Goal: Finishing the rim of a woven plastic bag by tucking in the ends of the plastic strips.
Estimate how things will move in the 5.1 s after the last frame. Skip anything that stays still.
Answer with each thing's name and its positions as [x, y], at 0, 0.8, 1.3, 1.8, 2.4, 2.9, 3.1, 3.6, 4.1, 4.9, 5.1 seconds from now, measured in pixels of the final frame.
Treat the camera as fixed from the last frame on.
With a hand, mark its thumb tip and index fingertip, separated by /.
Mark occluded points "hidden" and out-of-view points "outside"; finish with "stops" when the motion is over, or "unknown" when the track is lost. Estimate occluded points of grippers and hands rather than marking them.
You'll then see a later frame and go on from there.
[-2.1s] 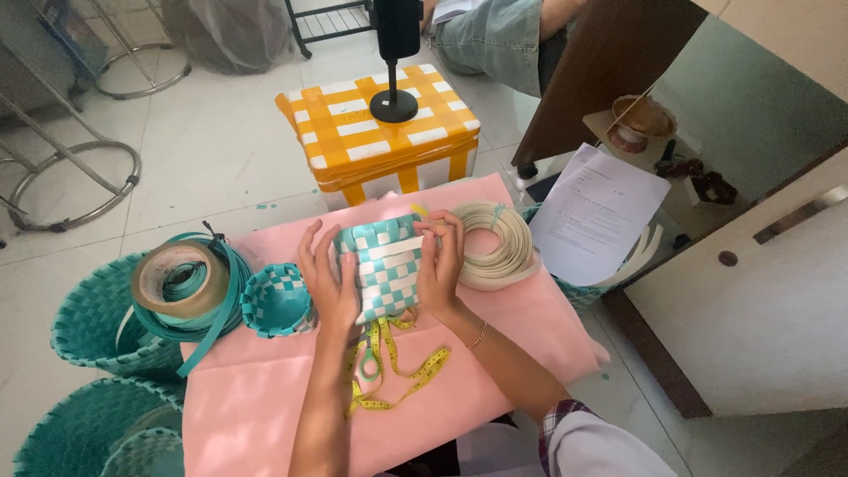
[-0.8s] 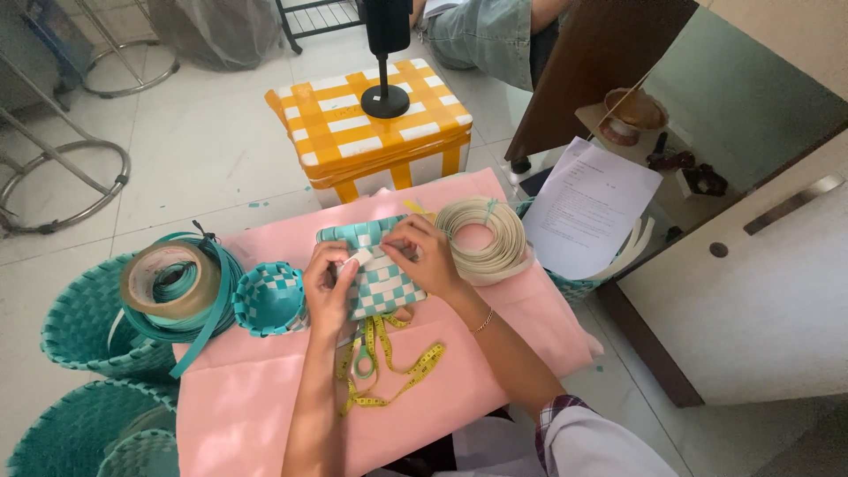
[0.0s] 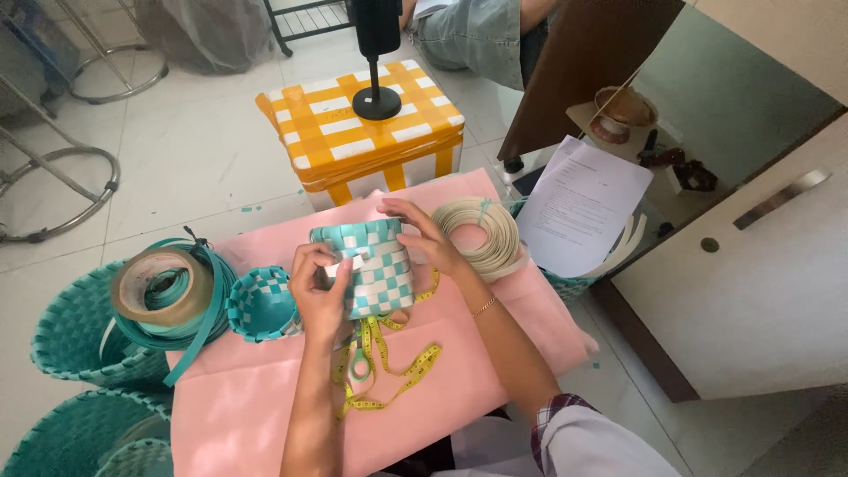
left hand: [349, 257]/[334, 273] [337, 258]/[333, 272] [334, 258]/[333, 275] [331, 256]/[332, 275] [337, 257]/[337, 277] [326, 260]/[333, 277] [326, 261]/[334, 278] [328, 262]/[335, 279] [330, 259]/[336, 279] [374, 253]/[373, 209] [379, 267]/[379, 218]
right hand: [395, 234]/[381, 204] [391, 249]/[389, 251] [386, 237]/[392, 239] [389, 230]/[392, 236] [390, 235]/[393, 240] [388, 231]/[391, 243] [388, 232]/[393, 246] [389, 234]/[398, 250] [387, 237]/[395, 249] [391, 242]/[397, 252] [391, 240]/[392, 247]

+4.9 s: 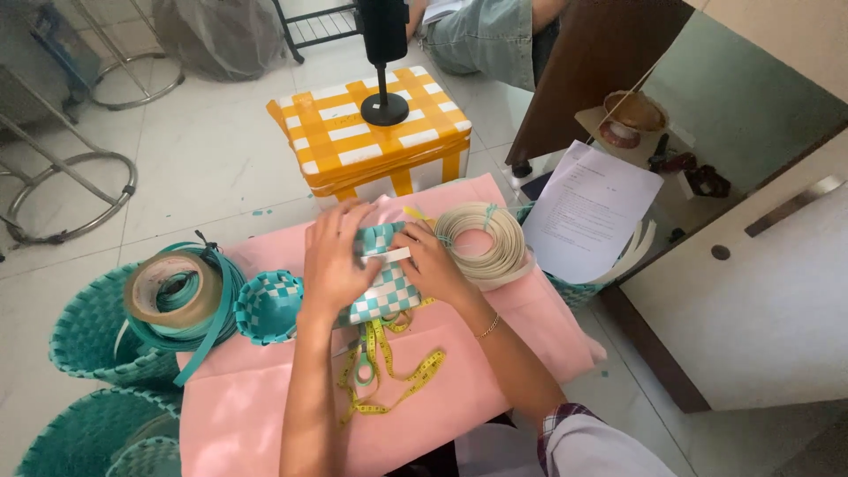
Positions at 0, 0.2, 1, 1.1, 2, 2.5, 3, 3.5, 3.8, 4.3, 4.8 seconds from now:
left hand: [377, 259]/[376, 216] [383, 272]/[383, 224] [374, 262]/[385, 224] [374, 261]/[385, 224] [375, 263]/[386, 226] [373, 266]/[383, 227] stops

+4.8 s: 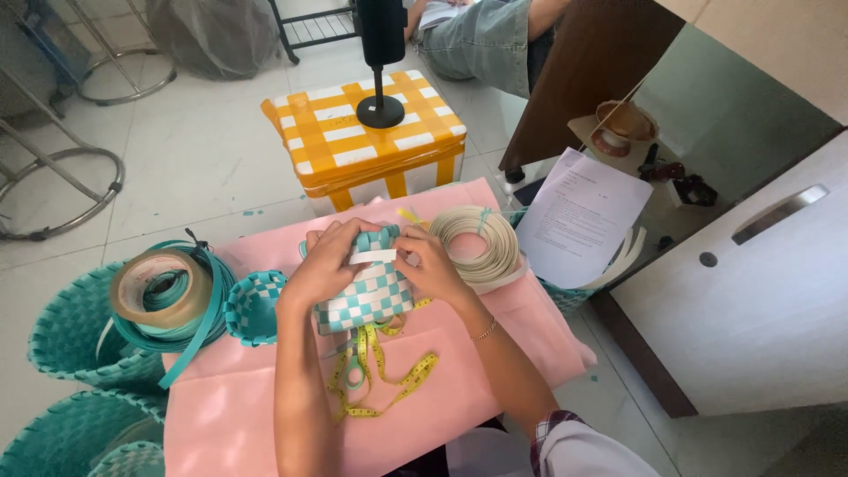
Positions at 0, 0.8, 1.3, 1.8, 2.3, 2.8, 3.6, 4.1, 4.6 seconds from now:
teal and white checkered woven bag: [362, 280] [360, 281] [361, 280] [360, 280] [359, 279] [359, 281] [367, 262] [387, 231] [384, 234]
left hand: [372, 266]/[380, 234] [372, 269]/[380, 236] [370, 269]/[379, 235] [370, 267]/[378, 233] [365, 269]/[377, 229] [364, 270]/[376, 230] [367, 248]/[358, 248] [375, 221]/[364, 224] [372, 220]/[360, 225]
right hand: [396, 254]/[400, 262] [393, 260]/[401, 263] [390, 255]/[398, 264] [388, 251]/[389, 259] [386, 248]/[384, 205] [380, 255]/[380, 223] [391, 238]/[401, 212] [402, 231]/[437, 213] [396, 228]/[429, 215]

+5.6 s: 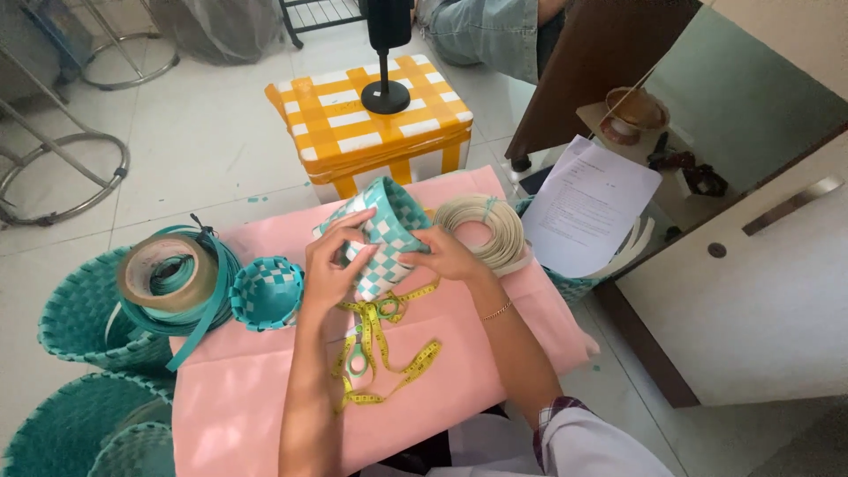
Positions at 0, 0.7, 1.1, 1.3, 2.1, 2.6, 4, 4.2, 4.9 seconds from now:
left hand: [376, 242]/[367, 246] [379, 242]/[371, 248] [376, 242]/[371, 246] [378, 245]/[375, 246] [368, 225]/[376, 223] [364, 226]/[367, 221] [379, 240]/[373, 242] [382, 238]/[376, 239] [374, 230]/[377, 223]
right hand: [394, 256]/[394, 260] [395, 257]/[393, 259] [395, 259]/[398, 262] [394, 257]/[401, 264] [398, 257]/[387, 247] stops

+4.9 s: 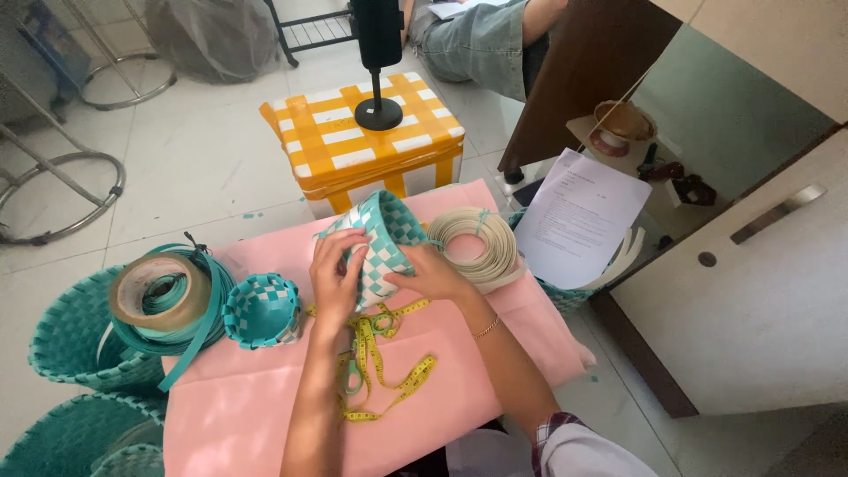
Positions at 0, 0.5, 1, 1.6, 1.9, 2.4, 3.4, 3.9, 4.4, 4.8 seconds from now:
teal and white checkered woven bag: [372, 249] [371, 250] [373, 255] [361, 267] [356, 264] stops
left hand: [365, 245]/[368, 238] [370, 254]/[376, 250] [341, 245]/[339, 222] [332, 249]/[339, 252] [320, 250]/[327, 240] [350, 259]/[346, 248] [371, 264]/[351, 264] [369, 267]/[356, 269] [356, 268]/[354, 276] [349, 265]/[354, 263]
right hand: [385, 275]/[378, 265] [385, 272]/[381, 271] [390, 279]/[389, 271] [368, 271]/[375, 223] [349, 289]/[375, 215] [368, 283]/[374, 217] [370, 291]/[373, 229] stops

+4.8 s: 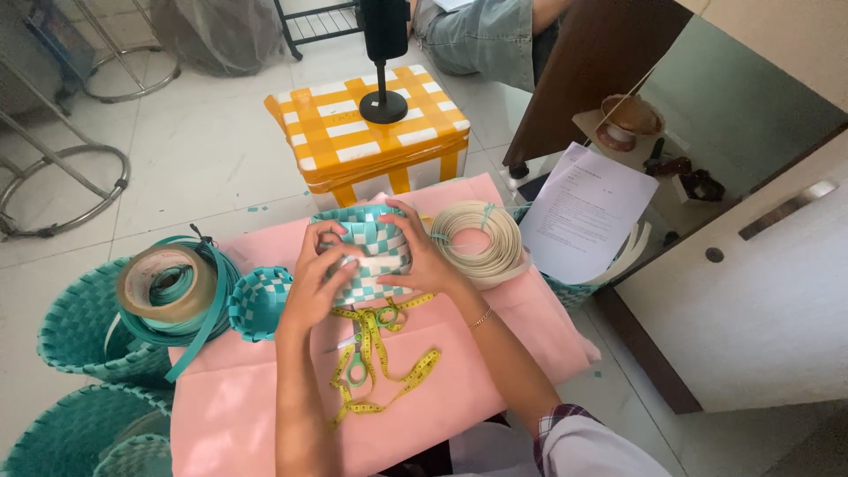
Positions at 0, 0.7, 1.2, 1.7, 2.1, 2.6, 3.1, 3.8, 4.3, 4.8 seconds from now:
teal and white checkered woven bag: [367, 254] [371, 258] [369, 261] [368, 260] [370, 263] [383, 266] [386, 261] [387, 260] [380, 267] [373, 259]
left hand: [354, 259]/[360, 257] [345, 234]/[329, 217] [334, 240]/[330, 233] [341, 251]/[330, 257] [355, 251]/[342, 262] [342, 261]/[341, 277] [360, 259]/[356, 267] [353, 258]/[357, 267] [347, 258]/[364, 234] [354, 247]/[351, 249]
right hand: [374, 281]/[378, 219] [369, 257]/[378, 252] [360, 265]/[358, 257] [358, 260]/[356, 251] [395, 244]/[389, 220] [425, 217]/[404, 217] [421, 213]/[410, 213] [427, 224]/[426, 204] [381, 256]/[377, 248] [385, 249]/[387, 238]

